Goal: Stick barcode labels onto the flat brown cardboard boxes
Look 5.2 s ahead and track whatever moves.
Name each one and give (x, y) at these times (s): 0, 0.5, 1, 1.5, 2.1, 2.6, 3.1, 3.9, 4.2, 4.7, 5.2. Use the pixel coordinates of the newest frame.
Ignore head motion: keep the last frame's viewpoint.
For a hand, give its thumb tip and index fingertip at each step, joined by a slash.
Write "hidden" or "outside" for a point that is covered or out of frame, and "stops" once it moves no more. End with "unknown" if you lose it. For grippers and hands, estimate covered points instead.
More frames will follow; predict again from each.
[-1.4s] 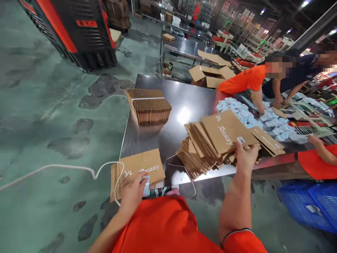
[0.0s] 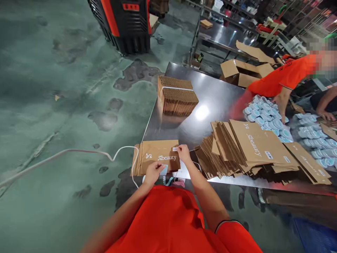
flat brown cardboard box: (160, 156) (160, 156) (161, 155) (213, 134) (256, 143) (256, 143) (256, 143) (256, 143) (256, 143) (256, 143) hidden
flat brown cardboard box: hidden hidden hidden (158, 158) (158, 158) (158, 158) (158, 158) (158, 158) (159, 157) (161, 158) (204, 150)
light blue barcode label sheet: (164, 170) (163, 169) (163, 169) (165, 174) (171, 168) (169, 170) (167, 174) (162, 169) (162, 170) (163, 173) (174, 175)
small white barcode label: (175, 149) (174, 149) (175, 149) (234, 140) (272, 155) (272, 155) (272, 155) (272, 155) (272, 155) (272, 155) hidden
small white barcode label: hidden hidden hidden hidden (168, 165) (168, 167) (176, 151) (173, 149) (173, 153) (171, 151) (209, 151)
left hand: (166, 165)/(162, 169) (164, 165)/(162, 167) (164, 165)/(162, 167) (165, 170)/(164, 171) (174, 168)/(173, 164) (171, 169)/(169, 168) (169, 167)/(162, 173) (163, 164)/(159, 169) (164, 165)/(159, 171) (168, 170)/(163, 170) (178, 175)/(176, 172)
right hand: (177, 147)/(177, 151) (176, 147)/(175, 150) (177, 149)/(179, 149) (236, 146)/(243, 143) (193, 162)/(192, 158) (174, 167)/(174, 165) (179, 153)/(177, 155) (172, 150)/(173, 153) (172, 152)/(176, 149) (176, 156)/(178, 154) unknown

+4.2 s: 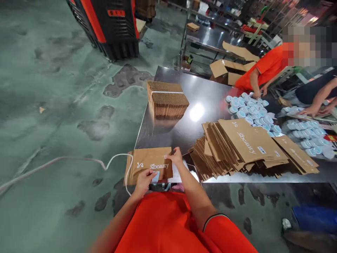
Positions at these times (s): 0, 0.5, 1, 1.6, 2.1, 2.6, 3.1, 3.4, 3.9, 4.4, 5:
flat brown cardboard box: (152, 163) (153, 164) (196, 152) (242, 139) (242, 139) (242, 139) (242, 139) (242, 139) (242, 139) hidden hidden
flat brown cardboard box: hidden hidden (151, 164) (151, 164) (151, 164) (151, 164) (151, 164) (151, 164) (154, 163) (193, 152) (247, 137)
light blue barcode label sheet: (155, 176) (156, 180) (166, 181) (163, 178) (161, 180) (155, 174) (156, 175) (155, 176) (157, 178) (164, 181) (163, 176)
small white barcode label: (167, 157) (165, 156) (202, 152) (259, 147) (259, 147) (259, 147) (259, 147) (259, 147) (259, 147) hidden hidden
small white barcode label: hidden hidden hidden (163, 175) (163, 173) (166, 155) (166, 155) (165, 156) (169, 155) (204, 152) (264, 147)
left hand: (158, 171)/(153, 177) (160, 176)/(155, 177) (170, 180)/(169, 177) (164, 178)/(164, 177) (161, 176)/(158, 185) (157, 170)/(156, 172) (157, 170)/(156, 172) (157, 171)/(156, 172) (160, 174)/(158, 174) (167, 177)/(166, 175) (166, 177)/(166, 173)

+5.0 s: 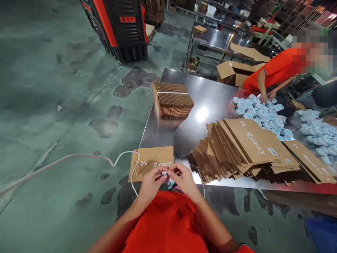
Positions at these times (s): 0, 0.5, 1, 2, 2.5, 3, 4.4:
flat brown cardboard box: (154, 162) (154, 162) (154, 162) (154, 162) (156, 164) hidden (257, 139)
light blue barcode label sheet: (165, 175) (164, 175) (159, 173) (159, 173) (158, 178) (168, 181) (157, 173)
small white barcode label: (165, 173) (165, 169) (169, 155) (170, 155) (170, 157) hidden (276, 150)
left hand: (168, 176)/(168, 172) (165, 170)/(160, 177) (160, 168)/(156, 173) (160, 169)/(157, 174) (161, 176)/(160, 175) (170, 177)/(170, 176) (158, 168)/(156, 171)
right hand: (169, 172)/(169, 173) (168, 168)/(167, 171) (170, 153)/(170, 156) (170, 153)/(173, 154) (171, 158)/(174, 156) unknown

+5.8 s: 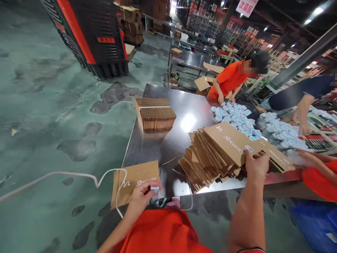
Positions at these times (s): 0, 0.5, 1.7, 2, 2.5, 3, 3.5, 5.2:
flat brown cardboard box: (138, 182) (138, 182) (138, 182) (138, 182) (140, 179) (235, 142) stops
light blue barcode label sheet: (155, 190) (153, 186) (142, 188) (142, 190) (143, 192) (152, 190) (149, 185) hidden
small white barcode label: hidden (154, 184) (155, 169) (155, 169) (155, 169) (253, 147) stops
small white barcode label: hidden hidden hidden hidden hidden hidden (150, 184) (151, 173)
left hand: (157, 188)/(158, 186) (153, 186)/(155, 186) (144, 182)/(143, 187) unknown
right hand: (249, 146)/(263, 148) (154, 183)/(154, 184) (154, 166)/(155, 168) (152, 169)/(156, 166) (156, 171)/(158, 171) (256, 144)/(266, 147) (151, 183)/(152, 182) (152, 173)/(157, 170)

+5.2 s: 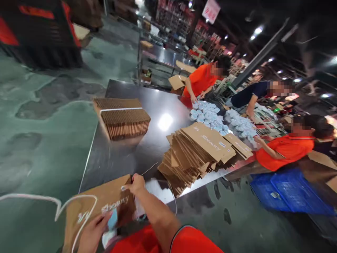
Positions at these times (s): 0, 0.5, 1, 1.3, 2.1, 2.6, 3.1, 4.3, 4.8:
flat brown cardboard box: (101, 209) (118, 190) (211, 141) (214, 139) stops
flat brown cardboard box: hidden hidden (103, 202) (103, 202) (103, 202) (103, 202) (103, 202) (102, 204) (163, 148)
light blue barcode label sheet: hidden hidden (124, 217) (125, 205) (114, 215) (109, 212) (109, 212) (88, 225) (89, 232)
small white barcode label: (125, 188) (134, 181) (227, 147) (225, 143) stops
small white barcode label: hidden hidden hidden hidden (119, 207) (124, 183) (124, 183) (122, 185) (193, 150)
right hand: (125, 188)/(131, 183) (135, 185)/(138, 183) (231, 146)/(242, 146) (157, 185)/(156, 179) (118, 206)/(120, 207) (123, 181)/(124, 185) (123, 182)/(124, 185) (125, 190)/(126, 191) (190, 164)/(201, 156)

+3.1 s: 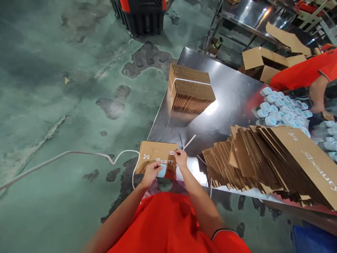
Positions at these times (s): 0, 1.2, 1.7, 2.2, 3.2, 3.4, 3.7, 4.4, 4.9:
flat brown cardboard box: (158, 159) (157, 159) (229, 144) (322, 167) stops
light blue barcode label sheet: (162, 170) (149, 170) (151, 177) (181, 192) (177, 185) (177, 186) (174, 185) (164, 172) (164, 171)
small white barcode label: (173, 153) (172, 153) (282, 170) outside stops
small white barcode label: hidden hidden hidden hidden (178, 187) (178, 187) (177, 181) (178, 154) (179, 153)
left hand: (164, 167)/(162, 169) (149, 167)/(149, 169) (153, 172)/(152, 171) (181, 191)/(184, 191) (181, 188)/(176, 181) (180, 188)/(175, 179) (177, 181)/(174, 184) (165, 167)/(167, 166) (165, 167)/(167, 166)
right hand: (174, 152)/(174, 155) (175, 160)/(175, 161) (292, 198)/(316, 195) outside (180, 186)/(179, 181) (180, 185)/(179, 182) (181, 180)/(180, 182) (180, 153)/(178, 155) (179, 152)/(182, 150)

